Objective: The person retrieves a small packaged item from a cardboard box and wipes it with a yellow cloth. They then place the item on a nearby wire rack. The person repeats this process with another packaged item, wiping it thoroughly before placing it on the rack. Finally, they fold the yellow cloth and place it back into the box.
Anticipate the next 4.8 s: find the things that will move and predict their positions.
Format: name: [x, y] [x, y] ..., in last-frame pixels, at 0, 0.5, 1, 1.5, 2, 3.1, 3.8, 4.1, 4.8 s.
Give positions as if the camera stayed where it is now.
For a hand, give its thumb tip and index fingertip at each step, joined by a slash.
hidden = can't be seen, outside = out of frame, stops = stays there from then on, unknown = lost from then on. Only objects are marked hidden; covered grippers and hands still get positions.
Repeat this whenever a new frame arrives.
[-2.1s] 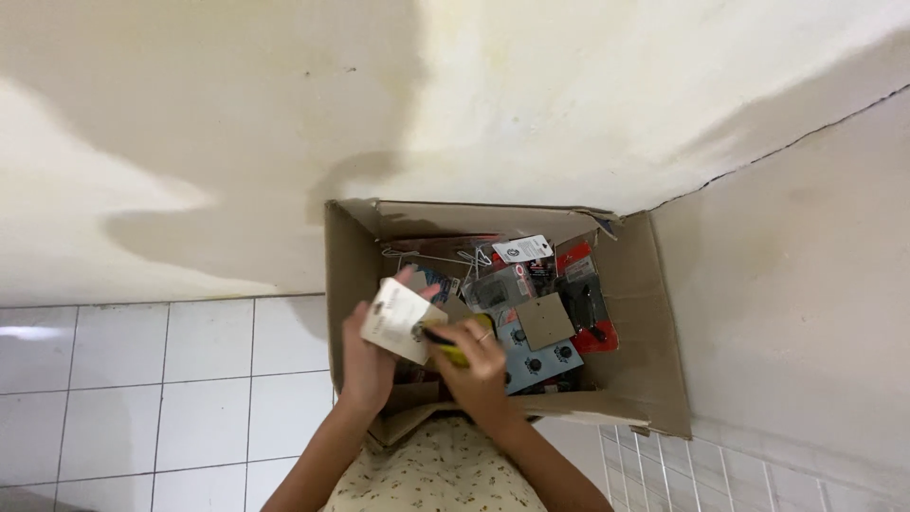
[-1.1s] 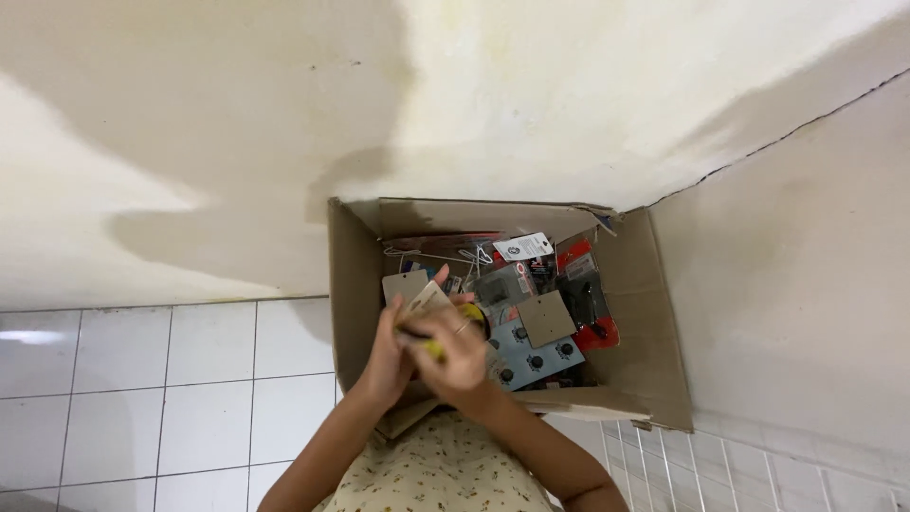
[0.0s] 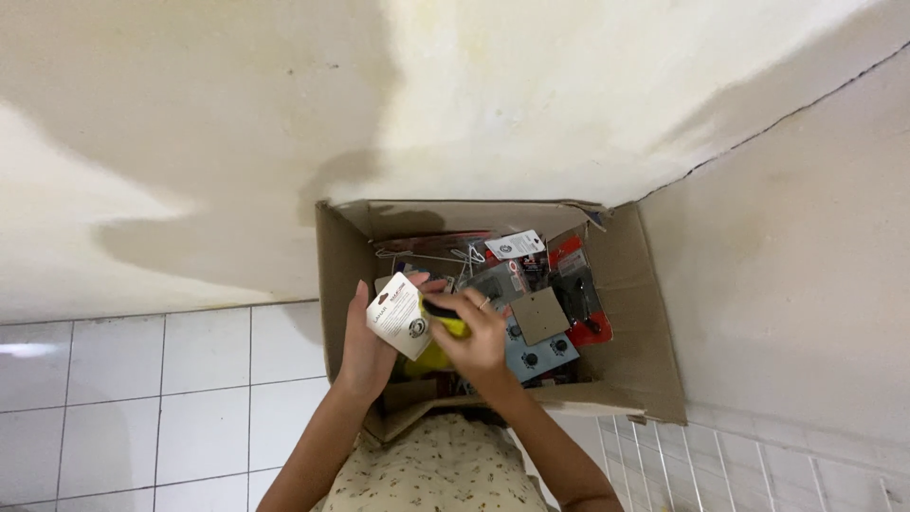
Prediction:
white carded bearing package: [402, 316] [391, 304] [409, 316] [410, 292] [394, 312] [406, 317] [411, 326] [413, 325] [427, 344]
yellow cloth with black trim: [438, 336] [434, 355] [452, 339] [427, 352] [429, 345] [441, 337] [439, 323] [442, 312] [444, 320]
left hand: [360, 283]/[427, 279] [340, 273]/[407, 263] [372, 278]/[428, 267] [368, 268]/[398, 256] [349, 272]/[391, 237] [367, 268]/[425, 246] [387, 282]/[451, 270] [392, 284]/[451, 272] [410, 275]/[473, 285]
right hand: [428, 320]/[432, 299] [418, 342]/[421, 331] [448, 323]/[450, 307] [449, 342]/[460, 334] [434, 322]/[436, 308] [440, 337]/[432, 319] [428, 306]/[435, 294] [432, 297]/[441, 284] [442, 310]/[439, 282]

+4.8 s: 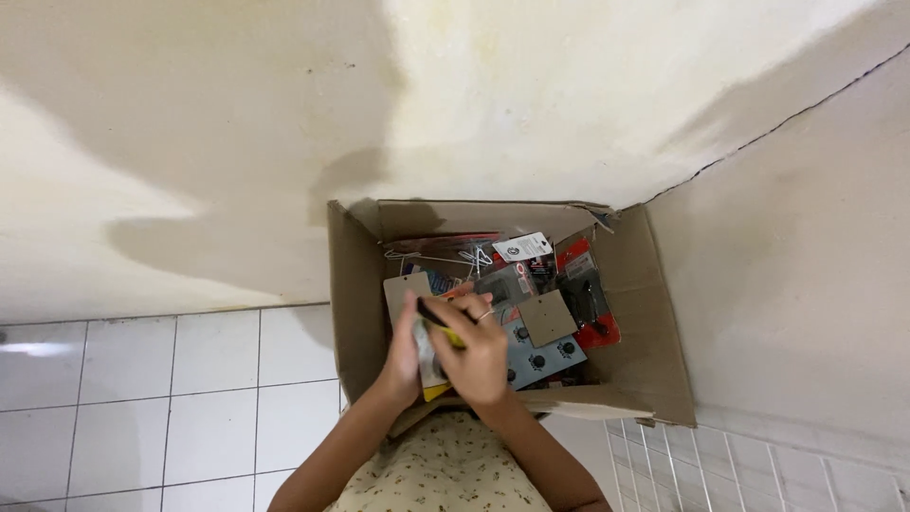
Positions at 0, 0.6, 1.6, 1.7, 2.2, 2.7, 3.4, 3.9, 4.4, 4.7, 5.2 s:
white carded bearing package: [428, 356] [405, 310] [399, 319] [397, 322] [423, 319] [405, 304] [367, 334] [405, 321] [394, 306] [403, 324] [337, 326]
yellow cloth with black trim: [444, 330] [461, 342] [462, 341] [450, 347] [462, 337] [444, 337] [450, 322] [447, 335] [431, 336] [450, 321] [412, 323]
left hand: [406, 288]/[471, 293] [380, 277]/[428, 260] [357, 294]/[400, 262] [348, 299]/[394, 259] [364, 301]/[434, 259] [430, 309]/[425, 262] [395, 347]/[398, 307] [436, 343]/[441, 294] [413, 308]/[422, 275] [417, 340]/[427, 288] [376, 324]/[371, 286]
right hand: [441, 320]/[435, 292] [422, 369]/[401, 344] [408, 384]/[414, 336] [440, 334]/[442, 324] [416, 340]/[414, 323] [458, 310]/[458, 303] [478, 337]/[488, 313] [471, 318]/[469, 315] [452, 330]/[459, 326] [479, 292]/[488, 269] [458, 297]/[473, 256]

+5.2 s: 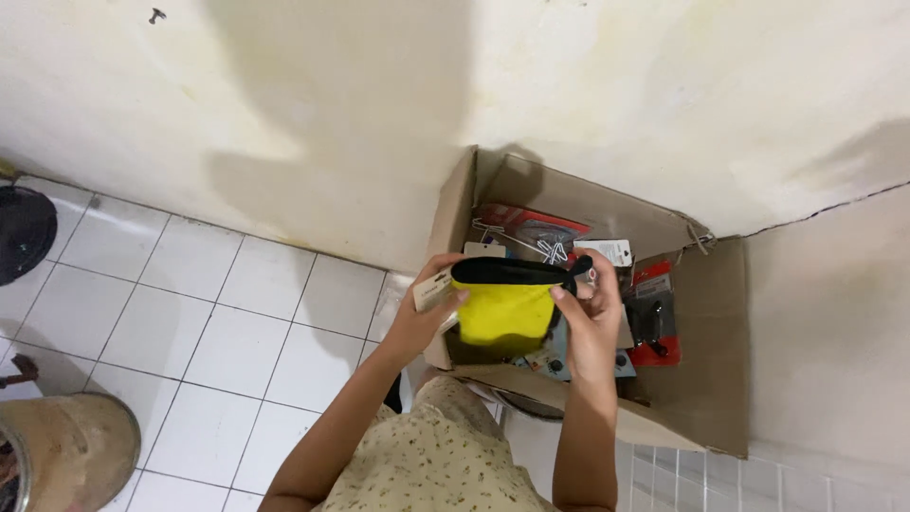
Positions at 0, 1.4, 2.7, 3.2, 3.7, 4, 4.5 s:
white carded bearing package: [434, 293] hidden [483, 244] [477, 252] [471, 259] [468, 264] [475, 295]
yellow cloth with black trim: [505, 306] [462, 340] [484, 290] [476, 303] [479, 300] [475, 301] [491, 311]
left hand: [472, 298]/[471, 264] [449, 258]/[486, 248] [453, 229]/[514, 207] [454, 250]/[509, 233] [464, 255]/[514, 242] [447, 237]/[506, 221] [450, 245]/[520, 232]
right hand: [553, 290]/[575, 255] [523, 360]/[521, 333] [478, 293]/[488, 239] [472, 303]/[476, 250] [472, 301]/[485, 247] [476, 297]/[475, 253] [489, 284]/[487, 264]

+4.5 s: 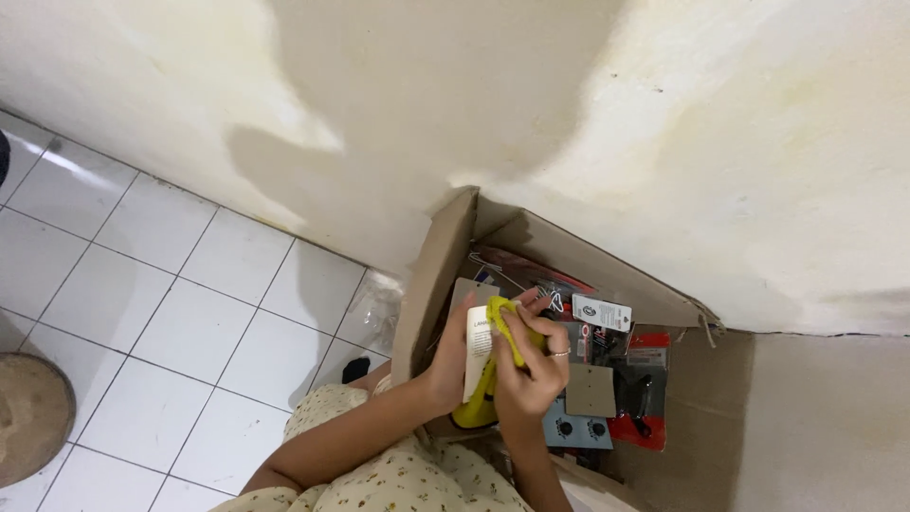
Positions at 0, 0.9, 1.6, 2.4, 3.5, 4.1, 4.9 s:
white carded bearing package: [479, 346] [482, 324] [467, 329] [489, 321] [520, 288] [495, 317] [493, 319]
yellow cloth with black trim: [492, 364] [476, 363] [484, 359] [475, 368] [515, 349] [540, 349] [499, 379]
left hand: [465, 291]/[533, 291] [463, 289]/[525, 299] [439, 268]/[515, 272] [457, 294]/[517, 303] [487, 279]/[512, 279] [477, 315]/[484, 287] [476, 317]/[486, 277]
right hand: [493, 337]/[497, 317] [484, 337]/[483, 314] [476, 344]/[478, 321] [471, 356]/[477, 323] [532, 335]/[551, 306] [548, 331]/[551, 307] [484, 376]/[483, 361]

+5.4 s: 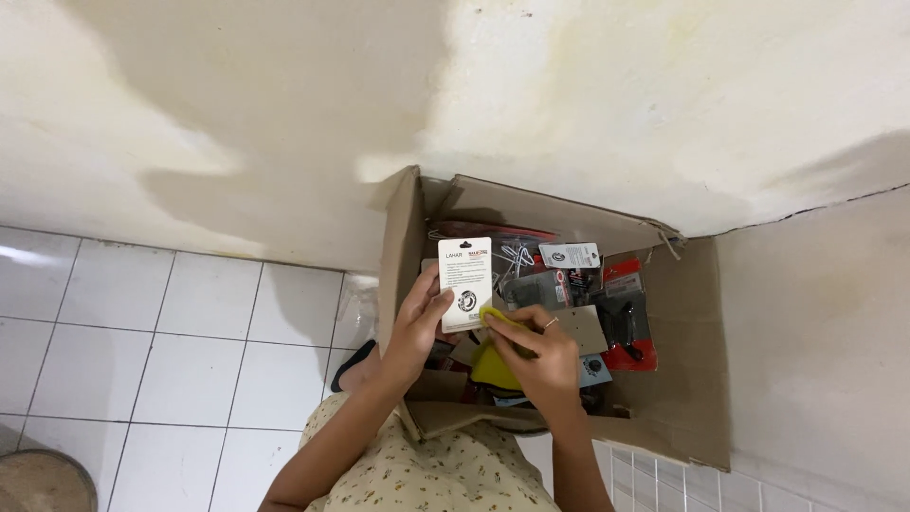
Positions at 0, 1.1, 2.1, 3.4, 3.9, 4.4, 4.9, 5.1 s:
white carded bearing package: [465, 284] [441, 277] [458, 288] [456, 296] [458, 286] [446, 300] [441, 314] [442, 327]
yellow cloth with black trim: [496, 356] [479, 337] [487, 329] [478, 334] [458, 341] [472, 328] [469, 355] [479, 345]
left hand: [449, 292]/[448, 262] [428, 280]/[433, 258] [428, 285]/[456, 270] [435, 299]/[460, 294] [433, 305]/[456, 298] [427, 301]/[447, 302] [412, 289]/[443, 286] [423, 296]/[447, 317]
right hand: [492, 332]/[488, 311] [504, 324]/[497, 298] [481, 316]/[485, 295] [468, 292]/[469, 279] [458, 298]/[459, 289] [472, 286]/[473, 278] [475, 311]/[478, 304] [481, 307]/[485, 297]

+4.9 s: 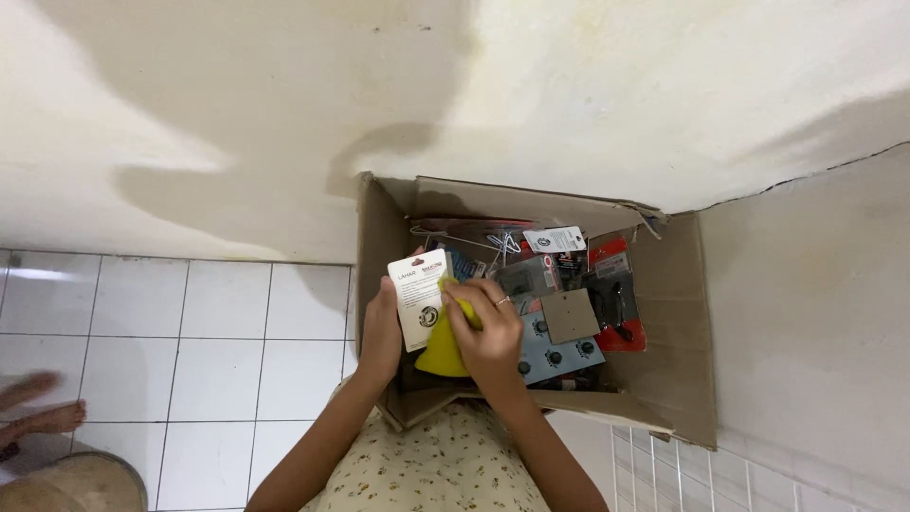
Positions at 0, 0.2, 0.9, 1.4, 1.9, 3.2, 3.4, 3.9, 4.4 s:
white carded bearing package: [421, 299] [425, 311] [431, 313] [428, 306] [415, 299] [426, 283] [422, 282] stops
yellow cloth with black trim: [448, 338] [457, 327] [427, 369] [415, 365] [415, 361] [484, 355] [485, 340] [456, 325] [461, 310]
left hand: [386, 277]/[421, 269] [401, 282]/[431, 300] [412, 284]/[443, 292] [400, 283]/[427, 307] [381, 274]/[410, 296] [427, 304]/[410, 259] [425, 299]/[409, 254] [421, 297]/[409, 258] [383, 274]/[403, 237]
right hand: [450, 293]/[452, 285] [456, 288]/[459, 278] [424, 333]/[421, 322] [416, 335]/[415, 321] [414, 357]/[408, 343] [504, 317]/[516, 309] [504, 309]/[507, 303] [447, 318]/[445, 306] [450, 317]/[460, 295]

